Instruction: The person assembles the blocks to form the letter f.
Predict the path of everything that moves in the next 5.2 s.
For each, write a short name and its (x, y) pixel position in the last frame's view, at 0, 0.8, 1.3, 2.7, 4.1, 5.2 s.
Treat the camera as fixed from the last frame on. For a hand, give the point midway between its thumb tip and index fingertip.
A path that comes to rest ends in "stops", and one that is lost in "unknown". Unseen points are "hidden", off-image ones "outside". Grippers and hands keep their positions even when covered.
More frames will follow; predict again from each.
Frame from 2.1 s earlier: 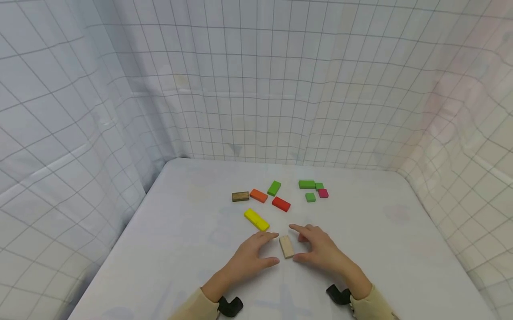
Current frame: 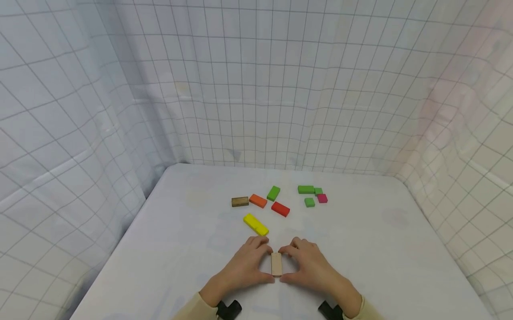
long yellow block: (256, 224) (256, 224) (256, 224) (256, 224) (260, 221) (271, 217)
right hand: (270, 266) (271, 266) (277, 254) (246, 218) (250, 221) (261, 211)

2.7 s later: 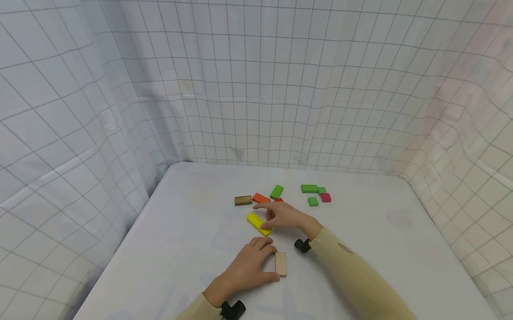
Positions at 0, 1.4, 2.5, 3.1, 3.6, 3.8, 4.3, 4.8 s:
long yellow block: (259, 224) (263, 220) (274, 217) (280, 229) (281, 236) stops
right hand: (249, 217) (253, 220) (264, 210) (270, 222) (271, 229) (271, 231) (270, 236) (270, 236)

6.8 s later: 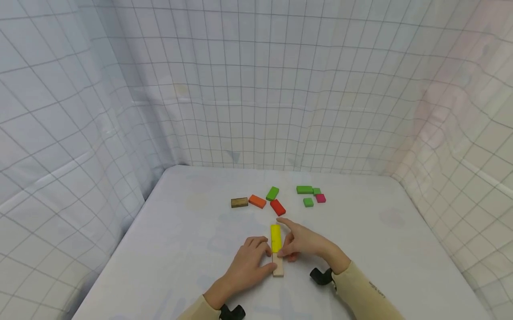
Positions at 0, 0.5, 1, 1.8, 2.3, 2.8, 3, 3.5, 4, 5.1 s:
right hand: (269, 235) (270, 215) (269, 204) (268, 206) (269, 207) (271, 208) (271, 208) (270, 209) (272, 207) (267, 211)

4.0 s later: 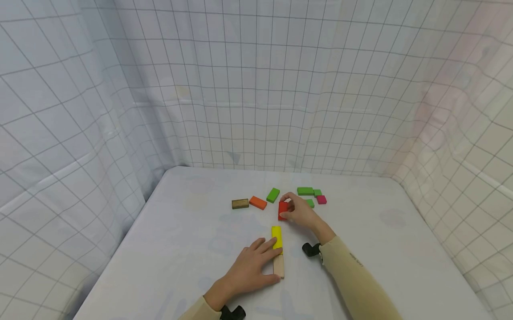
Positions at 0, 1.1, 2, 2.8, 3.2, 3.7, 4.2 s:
red block: (283, 211) (278, 216) stops
right hand: (272, 208) (268, 212) (265, 217) (266, 217) stops

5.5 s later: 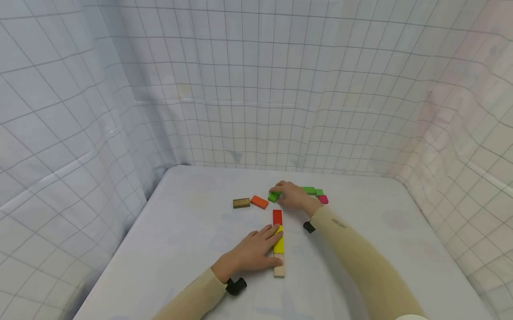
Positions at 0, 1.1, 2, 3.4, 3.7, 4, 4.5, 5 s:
green rectangular block: (274, 196) (278, 196) (287, 200) (289, 213) stops
right hand: (265, 197) (269, 198) (277, 203) (280, 216) stops

